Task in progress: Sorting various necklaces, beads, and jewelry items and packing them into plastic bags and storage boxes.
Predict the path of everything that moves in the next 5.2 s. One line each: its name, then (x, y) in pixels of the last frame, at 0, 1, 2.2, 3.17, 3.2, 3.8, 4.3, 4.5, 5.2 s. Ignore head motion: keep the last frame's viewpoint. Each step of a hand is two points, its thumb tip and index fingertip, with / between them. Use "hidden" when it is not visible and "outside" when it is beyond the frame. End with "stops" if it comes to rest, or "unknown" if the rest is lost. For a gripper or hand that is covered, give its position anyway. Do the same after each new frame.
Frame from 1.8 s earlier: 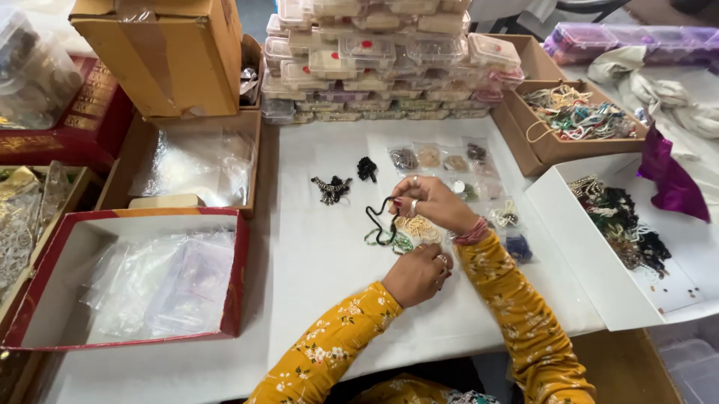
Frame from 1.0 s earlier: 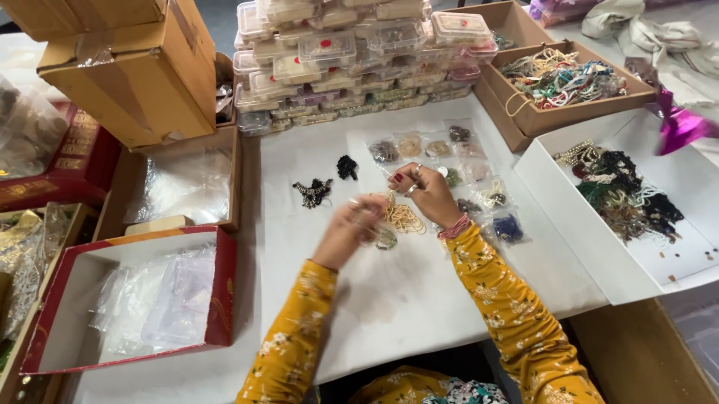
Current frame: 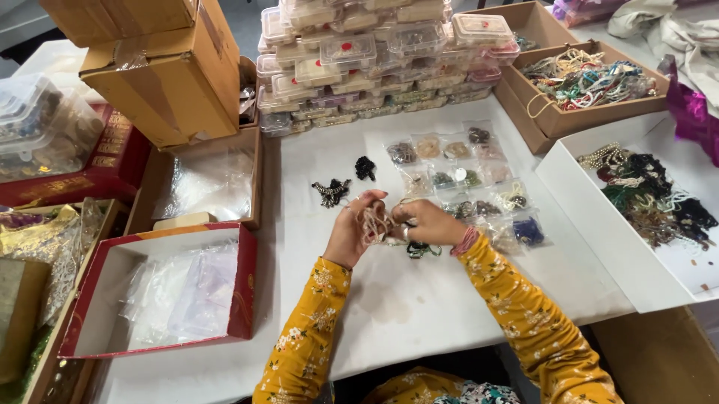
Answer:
beige bead strand: (376, 221) (408, 205) (419, 220) (388, 225) (388, 226) hidden hidden hidden (317, 216)
clear white bead strand: (372, 228) (368, 245) (347, 240) (347, 240) (347, 240) (347, 240) (357, 244) (369, 239) (392, 210)
left hand: (364, 200)/(381, 197) (365, 216)/(364, 203) (402, 221)/(431, 214) (376, 209)/(395, 203) (375, 209)/(394, 203) (308, 193)/(316, 203) (333, 211)/(333, 201) (335, 198)/(336, 192) (375, 205)/(382, 208)
right hand: (395, 235)/(392, 226) (441, 166)/(433, 166) (450, 188)/(439, 200) (395, 245)/(392, 234) (392, 250)/(390, 236) (391, 221)/(389, 205) (366, 266)/(362, 246) (376, 242)/(377, 234) (412, 195)/(408, 198)

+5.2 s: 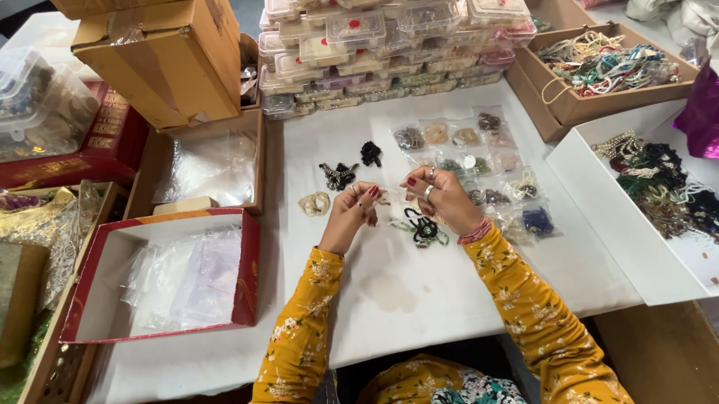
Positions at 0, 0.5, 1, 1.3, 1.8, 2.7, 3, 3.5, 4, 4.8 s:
clear white bead strand: (389, 200) (404, 180) (437, 165) (434, 171) (411, 202) (386, 222) (391, 221) (388, 221) (384, 220) (375, 216)
left hand: (373, 192)/(381, 196) (381, 207)/(377, 178) (374, 201)/(385, 191) (379, 202)/(390, 191) (394, 204)/(408, 204) (378, 200)/(399, 194) (377, 202)/(402, 199) (379, 203)/(402, 201) (376, 202)/(396, 202) (361, 195)/(393, 188)
right hand: (412, 183)/(407, 186) (444, 168)/(440, 159) (498, 137)/(488, 139) (498, 134)/(492, 145) (463, 131)/(453, 147) (394, 214)/(388, 208) (404, 207)/(391, 200) (398, 218)/(387, 207) (403, 212)/(392, 203) (388, 219)/(393, 200)

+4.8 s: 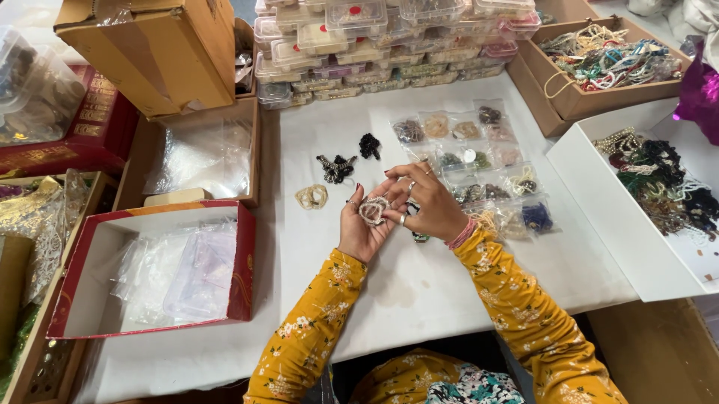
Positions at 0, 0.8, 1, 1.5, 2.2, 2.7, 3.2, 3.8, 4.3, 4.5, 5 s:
black bead strand: (424, 225) (424, 225) (424, 225) (424, 225) (424, 225) (424, 225) (424, 225) (424, 225) (423, 228) (391, 214) (364, 217)
clear white bead strand: (374, 210) (373, 208) (375, 208) (375, 206) hidden hidden hidden (304, 167) stops
left hand: (359, 188)/(392, 181) (360, 188)/(389, 177) (365, 189)/(391, 177) (361, 186)/(388, 179) (357, 189)/(347, 194) (298, 167)/(298, 159) (300, 168)/(296, 148) (404, 221)/(401, 209) (410, 215)/(411, 212) (372, 192)/(377, 189) (369, 189)/(371, 186)
right hand: (387, 213)/(393, 194) (380, 226)/(384, 197) (382, 220)/(383, 193) (387, 204)/(393, 179) (411, 177)/(419, 159) (416, 178)/(423, 160) (421, 176)/(428, 157) (424, 184)/(426, 181) (412, 192)/(412, 186) (403, 215)/(387, 198) (395, 215)/(385, 201)

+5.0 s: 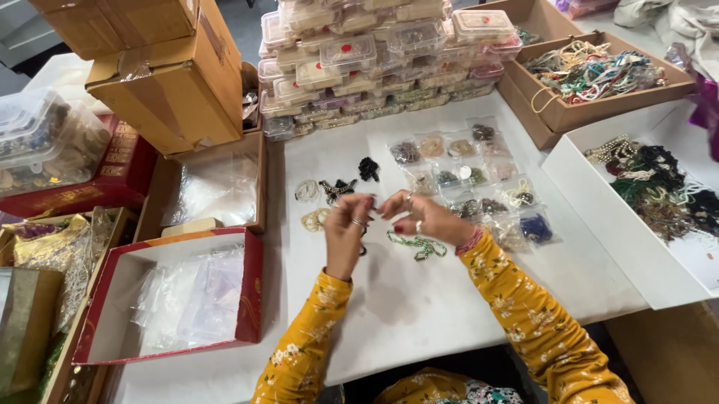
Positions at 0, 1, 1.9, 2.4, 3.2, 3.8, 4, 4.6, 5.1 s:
black bead strand: (364, 230) (427, 196) (423, 209) (408, 227) (398, 237) (391, 233) (388, 236) hidden hidden
left hand: (368, 204)/(370, 201) (395, 220)/(402, 212) (395, 216)/(426, 225) (392, 218)/(428, 224) (385, 215)/(413, 216) (374, 213)/(396, 215) (374, 212)/(396, 212) (289, 172)/(301, 187) (309, 162)/(303, 159)
right hand: (394, 227)/(384, 215) (470, 155)/(456, 153) (447, 190)/(433, 178) (418, 207)/(410, 204) (402, 218)/(398, 208) (414, 217)/(397, 216) (403, 234)/(389, 232) (409, 202)/(415, 170) (415, 197)/(421, 164)

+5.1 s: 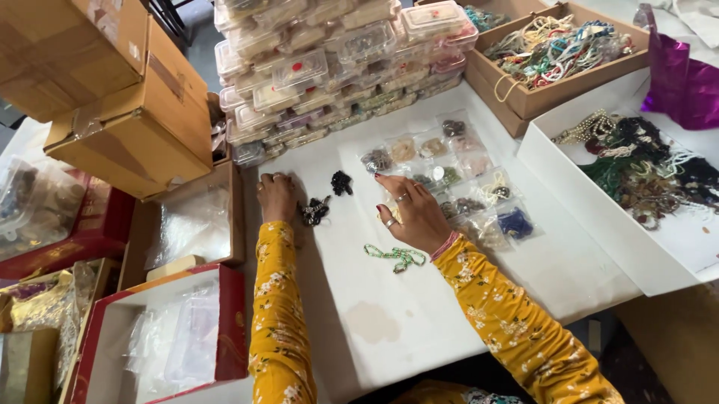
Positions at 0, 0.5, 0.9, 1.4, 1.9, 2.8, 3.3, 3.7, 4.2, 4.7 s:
bunch of cream bead strands: (395, 211) (395, 211) (399, 224) (357, 243) (343, 249) (331, 257) (328, 259) (342, 271) (357, 245) (355, 247)
left hand: (289, 182)/(283, 178) (321, 202)/(323, 196) (364, 243)/(361, 227) (349, 237)/(347, 230) (353, 242)/(351, 225) (317, 242)/(330, 235) (306, 236)/(309, 245) (342, 243)/(346, 255) (343, 246)/(336, 230) (351, 240)/(349, 229)
right hand: (382, 208)/(380, 177) (409, 188)/(405, 185) (405, 215)/(411, 211) (364, 226)/(358, 221) (363, 209)/(359, 212) (361, 225)/(358, 229) (368, 220)/(366, 199) (362, 256)/(344, 247) (373, 224)/(361, 221) (362, 241)/(357, 230)

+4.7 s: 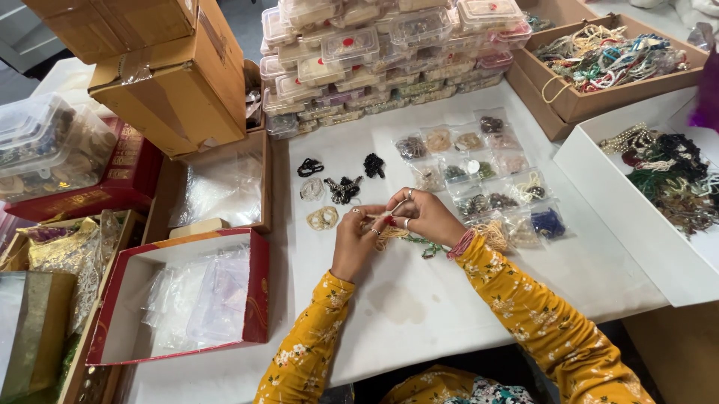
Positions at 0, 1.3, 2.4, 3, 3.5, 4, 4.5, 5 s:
bunch of cream bead strands: (390, 226) (390, 229) (386, 216) (408, 196) (414, 194) (406, 194) (406, 194) (398, 211)
left hand: (384, 219)/(383, 208) (387, 220)/(391, 219) (380, 217)/(379, 217) (364, 211)/(370, 206) (379, 218)/(382, 210) (356, 205)/(357, 205) (357, 204)/(352, 204) (394, 221)/(404, 217)
right hand: (394, 222)/(391, 210) (403, 213)/(393, 203) (417, 183)/(410, 180) (457, 158)/(451, 164) (468, 150)/(457, 161) (457, 155)/(448, 163) (459, 152)/(446, 163) (416, 198)/(410, 204)

